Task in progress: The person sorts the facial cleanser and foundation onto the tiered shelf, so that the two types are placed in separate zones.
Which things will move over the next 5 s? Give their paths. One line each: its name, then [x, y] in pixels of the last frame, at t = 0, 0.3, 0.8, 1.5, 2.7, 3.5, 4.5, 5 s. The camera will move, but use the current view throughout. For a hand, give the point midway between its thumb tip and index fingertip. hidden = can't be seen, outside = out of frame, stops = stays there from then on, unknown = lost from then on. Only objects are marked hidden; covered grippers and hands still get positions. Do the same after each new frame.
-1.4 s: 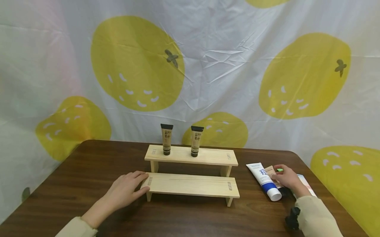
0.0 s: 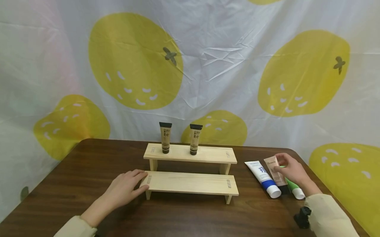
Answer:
beige BB cream tube with black cap: [277, 174] [278, 174] [278, 172] [278, 166] [262, 161] [256, 147] [239, 140] [228, 138]
right hand: [271, 160] [272, 157] [274, 155] [275, 151] [263, 145] [259, 133] [242, 126] [232, 125]

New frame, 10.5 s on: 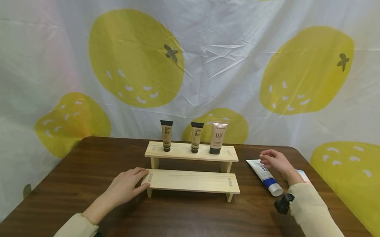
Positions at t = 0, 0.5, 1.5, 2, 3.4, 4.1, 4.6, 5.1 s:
white and blue facial cleanser tube: [265, 177] [265, 177] [262, 176] [263, 177] [262, 174] [256, 170] [255, 165] [253, 163]
right hand: [259, 152] [260, 156] [255, 159] [257, 157] [257, 151] [256, 150] [258, 147] [258, 144]

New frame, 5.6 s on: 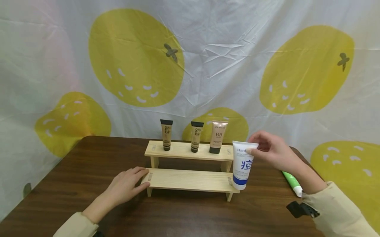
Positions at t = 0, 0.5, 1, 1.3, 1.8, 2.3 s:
white and blue facial cleanser tube: [242, 165] [228, 165] [212, 163] [204, 162] [189, 160] hidden
right hand: [247, 146] [232, 145] [217, 143] [209, 142] [194, 140] unknown

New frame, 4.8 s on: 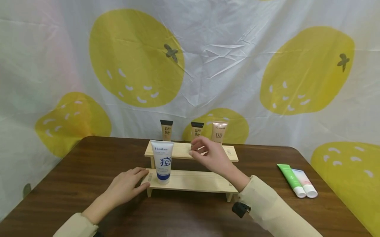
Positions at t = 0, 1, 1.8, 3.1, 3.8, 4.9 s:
right hand: [193, 147] [228, 149] [250, 153] [277, 157] [286, 163] [279, 166]

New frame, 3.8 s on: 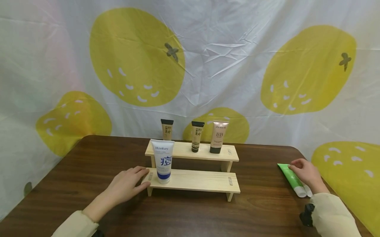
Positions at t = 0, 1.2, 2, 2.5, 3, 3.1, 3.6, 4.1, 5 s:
green tube with white cap: [292, 180] [286, 183] [285, 184] [285, 184] [280, 184] [279, 184] [278, 185] [277, 186] [267, 179]
right hand: [287, 162] [280, 166] [275, 167] [275, 164] [272, 159] [271, 159] [270, 158] [271, 160] [268, 155]

